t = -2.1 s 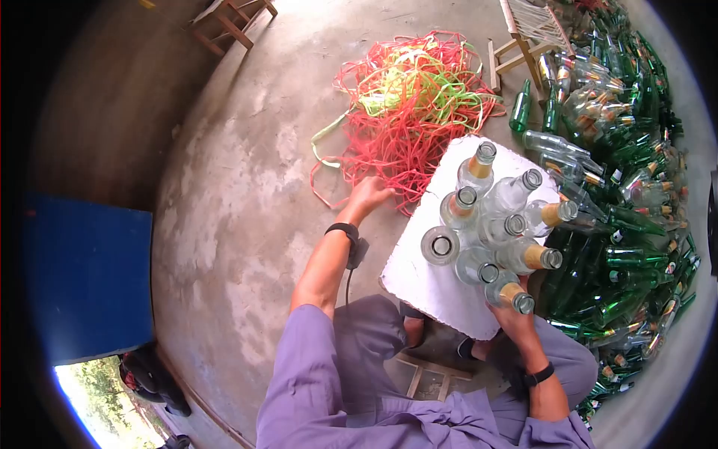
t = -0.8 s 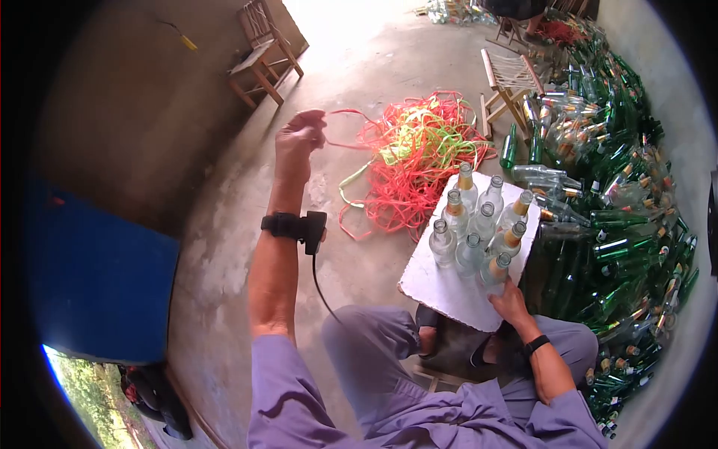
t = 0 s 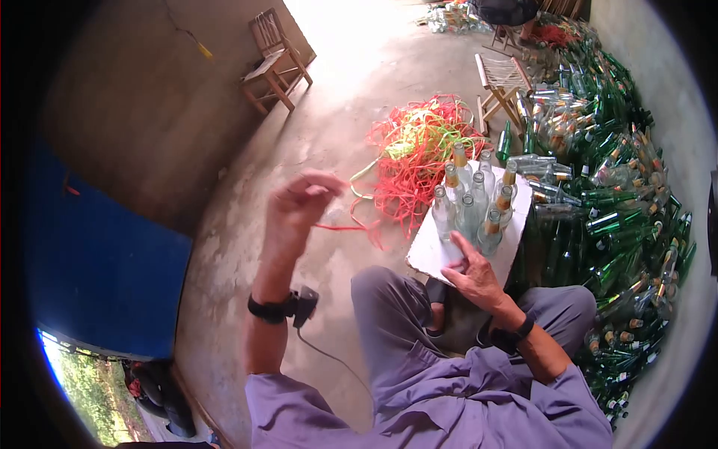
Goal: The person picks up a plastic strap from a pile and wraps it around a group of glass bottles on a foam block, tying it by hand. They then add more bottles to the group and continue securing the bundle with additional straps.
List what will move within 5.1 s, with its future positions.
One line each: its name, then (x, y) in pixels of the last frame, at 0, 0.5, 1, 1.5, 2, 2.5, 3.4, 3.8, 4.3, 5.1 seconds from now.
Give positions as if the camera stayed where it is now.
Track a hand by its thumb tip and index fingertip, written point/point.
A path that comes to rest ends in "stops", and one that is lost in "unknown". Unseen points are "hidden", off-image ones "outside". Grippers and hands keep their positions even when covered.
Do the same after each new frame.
red plastic strap: (337, 227) (408, 265) (445, 255) (444, 256) (424, 273) (471, 276) (495, 230) (496, 225) (506, 224) (466, 252)
left hand: (327, 196)/(338, 185) (362, 268)/(368, 259) (323, 254)/(326, 250) (291, 237)/(292, 235) (255, 234)/(256, 231) (462, 314)/(470, 306) (370, 217)/(372, 215) (349, 199)/(350, 199) (364, 193)/(372, 202) (440, 263)/(444, 259)
right hand: (446, 269)/(455, 233) (456, 266)/(447, 273) (581, 250)/(571, 257) (604, 264)/(594, 264) (601, 269)/(591, 268) (446, 339)/(445, 315) (632, 256)/(624, 249) (649, 267)/(642, 260) (627, 267)/(627, 262) (491, 254)/(485, 257)

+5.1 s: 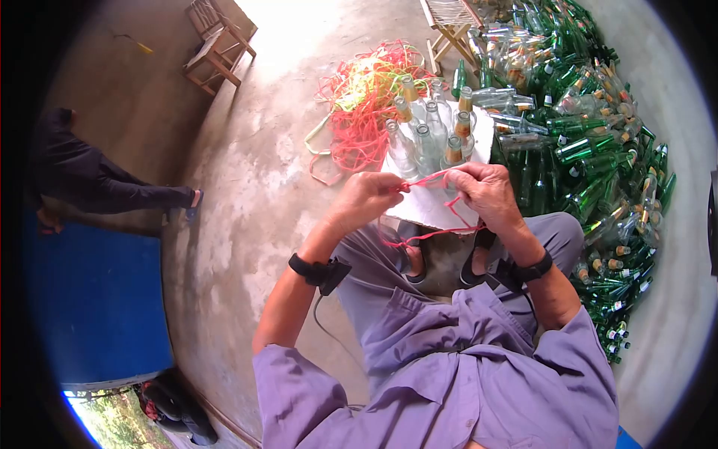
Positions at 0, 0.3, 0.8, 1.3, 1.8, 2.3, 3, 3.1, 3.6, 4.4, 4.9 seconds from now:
red plastic strap: (426, 180) (430, 183) (431, 186) (430, 194) (413, 181) (435, 183) (450, 182) (449, 185) (453, 214) (438, 243) (428, 235)
left hand: (401, 196)/(405, 192) (397, 197)/(405, 192) (405, 190)/(415, 185) (383, 232)/(396, 225) (296, 198)/(301, 198) (328, 198)/(329, 188) (444, 214)/(449, 213) (434, 215)/(439, 216) (453, 238)/(451, 238) (401, 232)/(403, 226) (374, 217)/(377, 214)
right hand: (454, 176)/(448, 182) (466, 174)/(461, 179) (451, 194)/(446, 204) (492, 176)/(483, 186) (539, 177)/(526, 185) (532, 171)/(517, 179) (524, 179)/(510, 186) (535, 176)/(522, 182) (464, 231)/(461, 208) (466, 256)/(461, 267) (472, 254)/(463, 263)

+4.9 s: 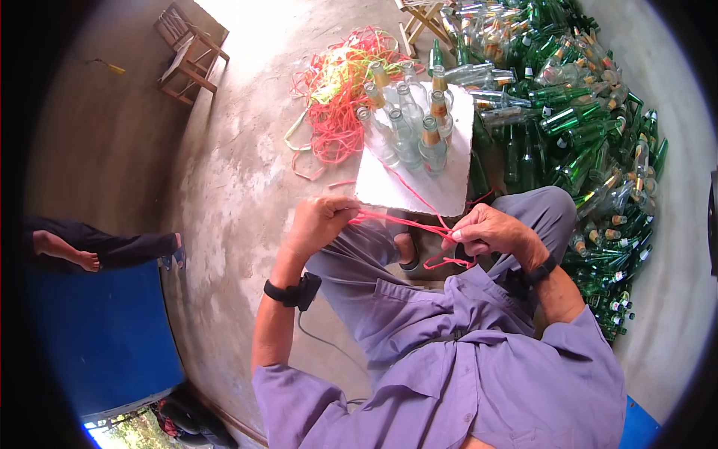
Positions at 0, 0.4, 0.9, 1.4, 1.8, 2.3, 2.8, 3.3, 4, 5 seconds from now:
red plastic strap: (409, 223) (406, 177) (431, 164) (440, 192) (436, 191) (488, 189) (454, 154) (448, 181) (424, 180) (427, 86)
left hand: (351, 211)/(355, 207) (309, 193)/(313, 193) (267, 198)/(269, 193) (240, 227)/(242, 220) (319, 187)/(316, 168) (442, 215)/(445, 213) (298, 175)/(305, 177) (310, 184)/(320, 192) (336, 190)/(340, 191) (359, 142)/(363, 146)
right hand: (457, 239)/(450, 250) (510, 179)/(498, 183) (594, 156)/(584, 150) (621, 164)/(613, 155) (550, 181)/(538, 182) (567, 165)/(557, 171) (610, 164)/(602, 161) (578, 164)/(577, 160) (513, 183)/(509, 194) (461, 103)/(460, 110)

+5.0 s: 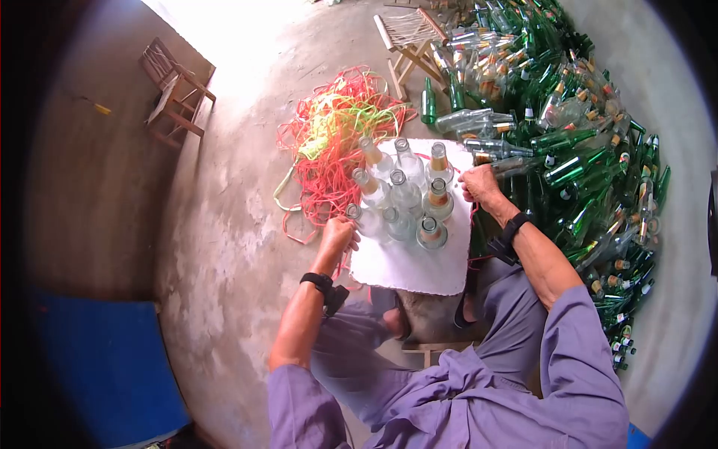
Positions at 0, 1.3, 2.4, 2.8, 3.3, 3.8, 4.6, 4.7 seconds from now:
red plastic strap: (424, 157) (446, 250) (441, 266) (431, 257) (429, 264) stops
left hand: (350, 227)/(356, 230) (381, 249)/(384, 251) stops
right hand: (461, 174)/(460, 182) (447, 254)/(440, 256) (432, 257)/(429, 258) (428, 258)/(427, 259) (427, 254)/(425, 247) stops

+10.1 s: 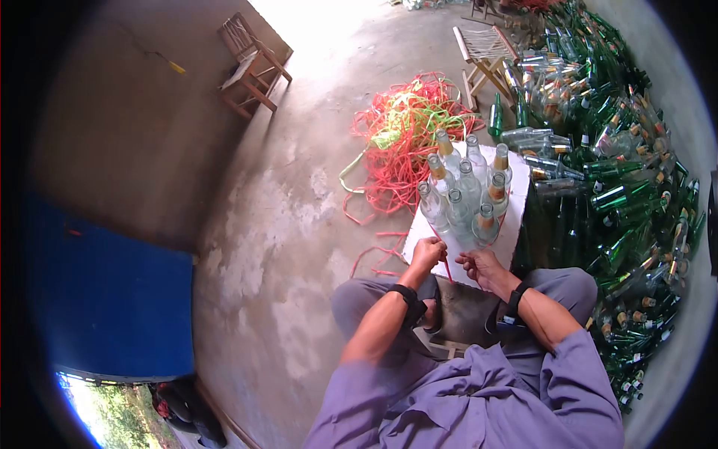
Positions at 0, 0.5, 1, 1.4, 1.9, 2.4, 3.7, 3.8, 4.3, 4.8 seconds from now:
red plastic strap: (445, 258) (443, 244) (451, 245) (453, 249) (455, 250) (456, 251) (449, 239) (449, 240) stops
left hand: (443, 244)/(446, 249) (446, 244)/(449, 246) (445, 231)/(419, 216) (454, 235)/(422, 209) (459, 235)/(417, 212) (461, 234)/(423, 211) (436, 231)/(432, 217) (420, 215)/(423, 211) (440, 168)/(442, 164) (431, 158)/(451, 165)
right hand: (466, 252)/(463, 256) (452, 251)/(447, 252) (455, 243)/(453, 251) (453, 245)/(456, 254) (454, 245)/(458, 255) (453, 246)/(459, 257) (462, 251)/(467, 261) stops

